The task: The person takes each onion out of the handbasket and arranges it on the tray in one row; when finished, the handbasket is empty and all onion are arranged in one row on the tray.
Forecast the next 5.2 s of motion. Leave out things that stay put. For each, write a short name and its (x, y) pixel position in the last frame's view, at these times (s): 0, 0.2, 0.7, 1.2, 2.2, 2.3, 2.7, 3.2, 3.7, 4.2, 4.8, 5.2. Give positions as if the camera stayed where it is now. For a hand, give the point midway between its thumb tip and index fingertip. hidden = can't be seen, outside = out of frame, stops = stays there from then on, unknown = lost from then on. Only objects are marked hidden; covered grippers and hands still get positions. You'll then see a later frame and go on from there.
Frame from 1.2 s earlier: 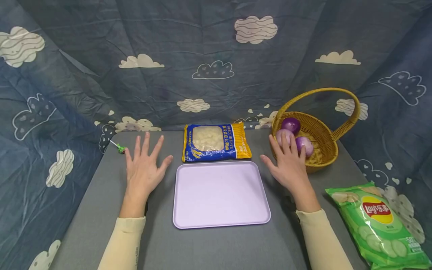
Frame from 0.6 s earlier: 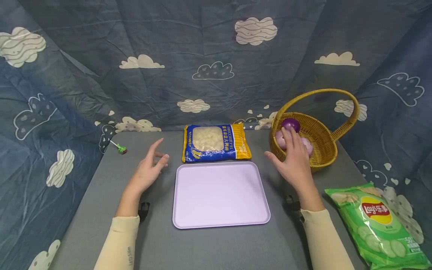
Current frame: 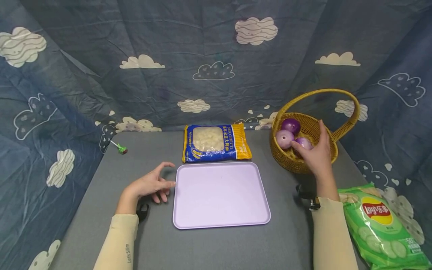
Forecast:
purple and white onion: (303, 147) (303, 147) (303, 147) (303, 146) (307, 140) (309, 138) (314, 133) (286, 133) (245, 138) (217, 149) (196, 163) (192, 168)
left hand: (182, 174) (185, 181) (185, 185) stops
right hand: (311, 131) (313, 131) (315, 133) (312, 139) (312, 138) (314, 137) (319, 130) (292, 130) (250, 137) (223, 148) (202, 162) (197, 168)

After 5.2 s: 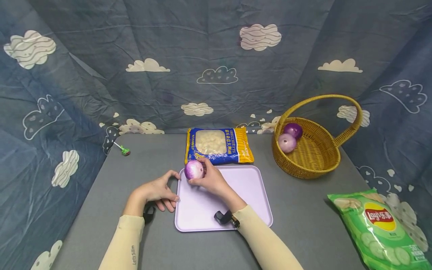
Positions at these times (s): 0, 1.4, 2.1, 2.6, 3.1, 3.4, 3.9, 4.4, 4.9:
right hand: (200, 170) (199, 172) (211, 165) (280, 137) (302, 129) (301, 131) (297, 135) (295, 137) (294, 138)

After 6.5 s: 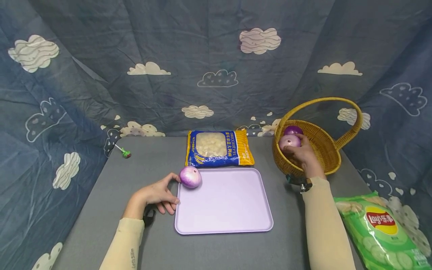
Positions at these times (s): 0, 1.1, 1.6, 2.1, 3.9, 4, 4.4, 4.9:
pale purple onion: (290, 145) (241, 155) (219, 172) (216, 175) (212, 174) stops
right hand: (296, 142) (249, 151) (225, 168) (222, 171) (270, 144) (285, 138) (312, 123) (310, 124)

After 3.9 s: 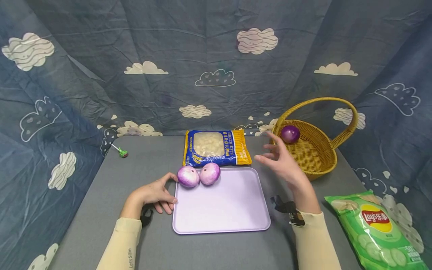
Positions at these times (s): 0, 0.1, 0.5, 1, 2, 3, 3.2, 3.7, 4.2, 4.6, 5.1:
dark purple onion: (290, 134) (290, 134) (290, 134) (290, 134) (290, 134) (290, 134) (290, 134) (290, 134) (291, 134) (298, 125) (305, 123)
right hand: (268, 144) (283, 137) (309, 123) (306, 124) (301, 129) (298, 130) (298, 131) (297, 132) (297, 133) (304, 123) (310, 119)

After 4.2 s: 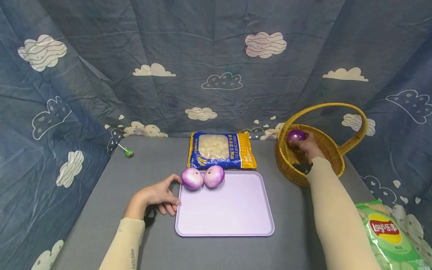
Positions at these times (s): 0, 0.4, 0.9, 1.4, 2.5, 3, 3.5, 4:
dark purple onion: (297, 139) (305, 129) (312, 126) (294, 139) (249, 172) (243, 178) (242, 177) hidden
right hand: (304, 137) (311, 128) (317, 124) (300, 137) (255, 169) (249, 174) (247, 174) unknown

